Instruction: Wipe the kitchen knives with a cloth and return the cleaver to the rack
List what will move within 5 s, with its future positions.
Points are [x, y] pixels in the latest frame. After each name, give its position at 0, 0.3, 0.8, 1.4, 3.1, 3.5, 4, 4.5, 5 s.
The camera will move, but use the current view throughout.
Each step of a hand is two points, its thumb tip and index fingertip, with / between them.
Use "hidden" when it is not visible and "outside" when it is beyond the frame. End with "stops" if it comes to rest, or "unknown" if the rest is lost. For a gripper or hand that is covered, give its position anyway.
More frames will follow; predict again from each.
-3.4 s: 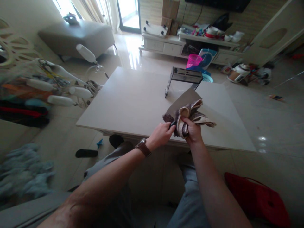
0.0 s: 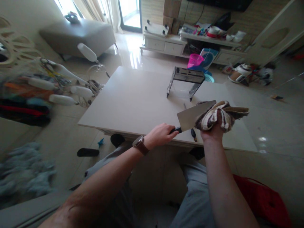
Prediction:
steel cleaver with black handle: [192, 116] [192, 117] [189, 108] [192, 113] [194, 116] [194, 117] [189, 109] [189, 110] [189, 116]
brown and cream cloth: [219, 115] [224, 118] [212, 114] [217, 116] [222, 119] [224, 119] [203, 114] [202, 117] [217, 118]
left hand: [179, 132]/[172, 137] [178, 132]/[170, 136] [178, 126]/[171, 133] [180, 129]/[172, 135] [180, 132]/[172, 137] [179, 130]/[171, 136] [180, 126]/[173, 134] [179, 127]/[172, 134] [175, 129]/[167, 135]
right hand: [218, 110]/[219, 108] [223, 111]/[223, 107] [211, 109]/[209, 109] [213, 111]/[214, 109] [220, 113]/[221, 109] [223, 113]/[223, 109] [200, 111]/[198, 110] [199, 112]/[199, 110] [216, 112]/[215, 111]

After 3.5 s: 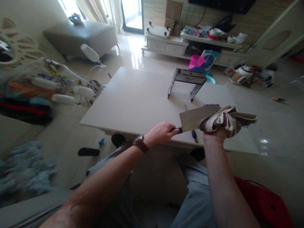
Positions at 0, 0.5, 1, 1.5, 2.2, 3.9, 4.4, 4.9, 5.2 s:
steel cleaver with black handle: [195, 118] [190, 111] [191, 111] [191, 118] [189, 110] [187, 102] [183, 106] [184, 104] [184, 103]
brown and cream cloth: [226, 120] [204, 116] [203, 118] [219, 119] [201, 116] [193, 117] stops
left hand: [180, 131]/[172, 136] [181, 127]/[174, 135] [180, 128]/[173, 135] [176, 130]/[168, 136] [181, 127]/[175, 135] [177, 127]/[173, 132] [174, 126]/[170, 132] [178, 130]/[175, 134] [178, 130]/[175, 134]
right hand: [225, 115]/[224, 111] [201, 112]/[199, 111] [201, 113]/[200, 112] [217, 114]/[216, 112] [196, 112]/[195, 111] [182, 119]/[187, 117] unknown

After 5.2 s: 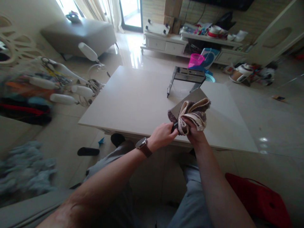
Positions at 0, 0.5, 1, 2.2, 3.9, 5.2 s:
steel cleaver with black handle: [183, 102] [183, 102] [183, 102] [184, 102] [185, 102] [192, 114]
left hand: [177, 129]/[174, 133] [177, 129]/[174, 134] [177, 129]/[174, 133] [177, 130]/[175, 134] [178, 130]/[174, 134] [172, 133]/[167, 132]

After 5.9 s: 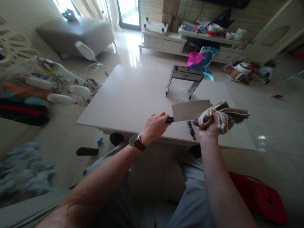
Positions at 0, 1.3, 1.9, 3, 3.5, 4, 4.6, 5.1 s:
steel cleaver with black handle: [189, 111] [186, 100] [185, 110] [186, 104] [183, 100] [167, 88] [155, 81] [134, 76]
brown and cream cloth: [220, 117] [207, 112] [202, 114] [195, 114] [189, 115] [187, 113] [183, 111] [155, 111]
left hand: [170, 123]/[169, 121] [164, 110]/[166, 120] [169, 117]/[168, 127] [170, 114]/[169, 125] [168, 112]/[167, 123] [154, 102]/[156, 112] [144, 97]/[148, 108] [125, 94]/[131, 106]
right hand: [212, 111]/[213, 111] [202, 109]/[203, 109] [193, 111]/[196, 109] [188, 111]/[190, 110] [178, 117]/[182, 113] unknown

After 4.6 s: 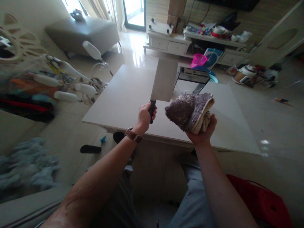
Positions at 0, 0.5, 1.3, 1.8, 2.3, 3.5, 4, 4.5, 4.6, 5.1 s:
steel cleaver with black handle: [164, 82] [142, 76] [145, 83] [179, 96] [196, 93] [217, 67] [219, 52] [207, 55] [205, 56] [192, 73]
brown and cream cloth: [190, 112] [162, 112] [153, 113] stops
left hand: [151, 98]/[155, 108] [134, 94]/[139, 106] [137, 101]/[141, 110] [168, 115]/[170, 123] [180, 116]/[183, 119] [184, 124]/[186, 124] [175, 119]/[177, 120] [177, 118]/[179, 119] [177, 118]/[178, 119] [172, 113]/[174, 111]
right hand: [212, 112]/[197, 108] [175, 108]/[167, 107] [171, 114]/[170, 117] [171, 117]/[167, 118] [183, 115]/[178, 117] [232, 86]/[233, 85] [246, 53]/[241, 50] unknown

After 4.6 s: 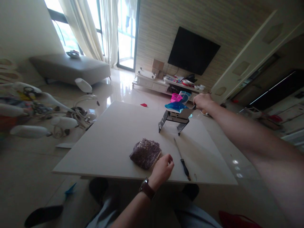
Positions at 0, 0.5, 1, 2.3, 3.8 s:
steel cleaver with black handle: [186, 113] [178, 120] [178, 125] stops
black-handled sharpening steel: [181, 159] [181, 159] [181, 159] hidden [182, 111]
left hand: [172, 163]/[173, 163] [167, 157]/[168, 154] [169, 156]/[170, 155] [171, 158]/[172, 159] [171, 156]/[172, 157]
right hand: [195, 107]/[194, 105] [186, 116]/[187, 114] [183, 155]/[188, 155] unknown

